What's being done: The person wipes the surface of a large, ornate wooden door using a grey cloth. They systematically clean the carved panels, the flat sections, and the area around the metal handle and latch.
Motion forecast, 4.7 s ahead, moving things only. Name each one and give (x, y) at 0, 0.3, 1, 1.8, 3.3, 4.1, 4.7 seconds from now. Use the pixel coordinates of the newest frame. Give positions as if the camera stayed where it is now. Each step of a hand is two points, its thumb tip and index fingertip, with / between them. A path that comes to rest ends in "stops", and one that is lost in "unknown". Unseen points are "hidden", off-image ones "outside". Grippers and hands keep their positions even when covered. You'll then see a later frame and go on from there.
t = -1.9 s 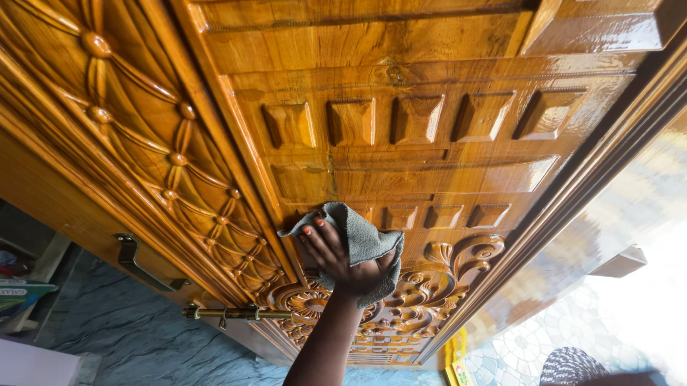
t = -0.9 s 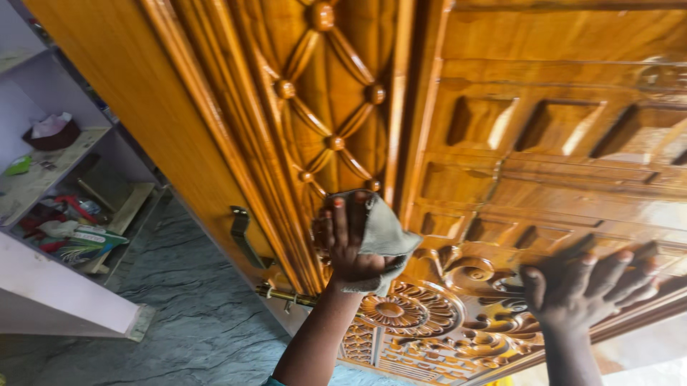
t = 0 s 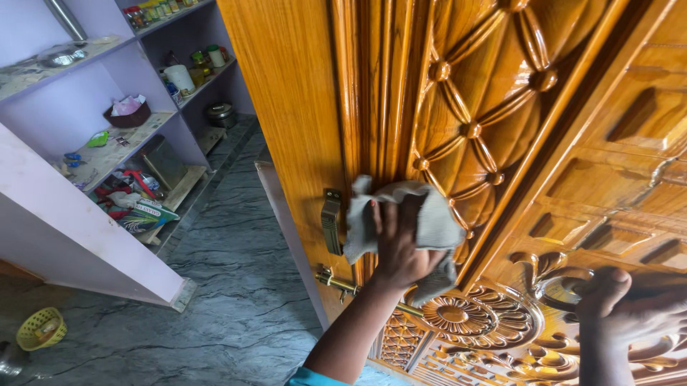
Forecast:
grey cloth: (413, 231) (406, 224) (393, 281) (491, 295) (375, 285) (461, 296) (443, 295)
left hand: (448, 240)/(426, 199) (450, 248)/(422, 201) (427, 290)/(407, 260) (535, 320)/(532, 292) (424, 290)/(395, 268) (527, 325)/(500, 273) (495, 319)/(477, 290)
right hand: (615, 280)/outside (617, 288)/(668, 295) (615, 282)/outside (623, 287)/outside (620, 285)/outside (630, 293)/outside (627, 291)/outside

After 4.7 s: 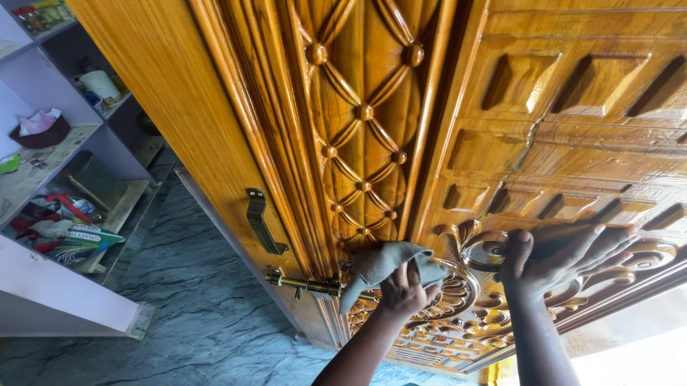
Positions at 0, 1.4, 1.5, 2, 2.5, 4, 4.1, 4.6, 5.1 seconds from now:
grey cloth: (391, 267) (316, 252) (319, 263) (338, 236) (390, 235) (407, 239) (411, 256) (423, 257) (480, 251)
left hand: (439, 281)/(420, 257) (356, 250)/(323, 229) (359, 257)/(324, 238) (392, 240)/(350, 213) (426, 245)/(407, 211) (459, 258)/(428, 214) (451, 275)/(429, 239) (469, 281)/(451, 242) (523, 265)/(517, 234)
right hand: (528, 234)/(602, 223) (527, 232)/(590, 226) (526, 231)/(592, 224) (528, 229)/(602, 218) (526, 228)/(599, 216) (529, 231)/(599, 220) (531, 232)/(601, 222) (556, 261)/(606, 230) (586, 286)/(604, 239)

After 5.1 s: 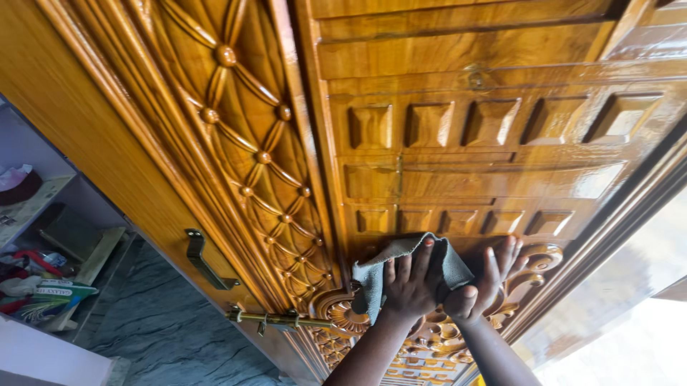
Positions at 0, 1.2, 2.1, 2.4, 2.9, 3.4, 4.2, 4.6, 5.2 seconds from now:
grey cloth: (408, 266) (383, 233) (463, 243) (512, 246) (633, 255) (538, 270) (530, 275) (471, 270) (452, 278)
left hand: (446, 275)/(438, 247) (431, 227)/(397, 208) (548, 247)/(497, 252) (599, 264)/(542, 227) (685, 278)/(684, 233) (583, 273)/(586, 242) (569, 282)/(574, 252) (502, 269)/(484, 239) (511, 276)/(464, 263)
right hand: (473, 290)/(490, 247) (482, 285)/(504, 262) (632, 280)/(640, 248) (644, 289)/(644, 253) (636, 297)/(637, 264) (653, 298)/(632, 267) (618, 279)/(616, 264) (612, 277)/(611, 263) (611, 280)/(611, 267)

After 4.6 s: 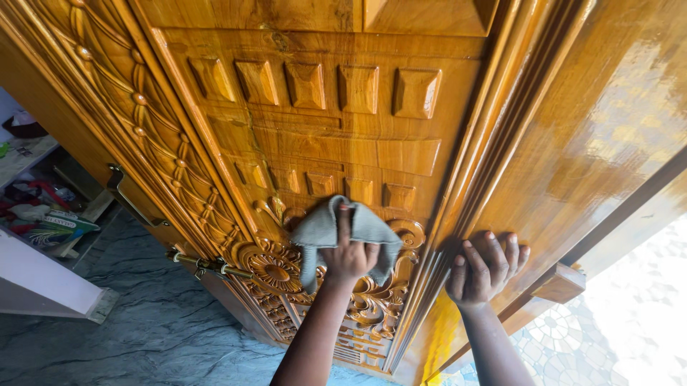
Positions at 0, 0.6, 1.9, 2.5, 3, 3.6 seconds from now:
grey cloth: (345, 235) (338, 243) (422, 235) (439, 221) (444, 241) (530, 208)
left hand: (376, 239)/(361, 208) (387, 247)/(357, 233) (466, 256)/(464, 218) (485, 241)/(480, 202) (438, 248)/(460, 214) (408, 256)/(407, 231)
right hand: (463, 257)/(466, 244) (460, 259)/(466, 248) (470, 288)/(476, 248) (450, 289)/(463, 265) (410, 261)/(446, 213) (496, 193)/(574, 146)

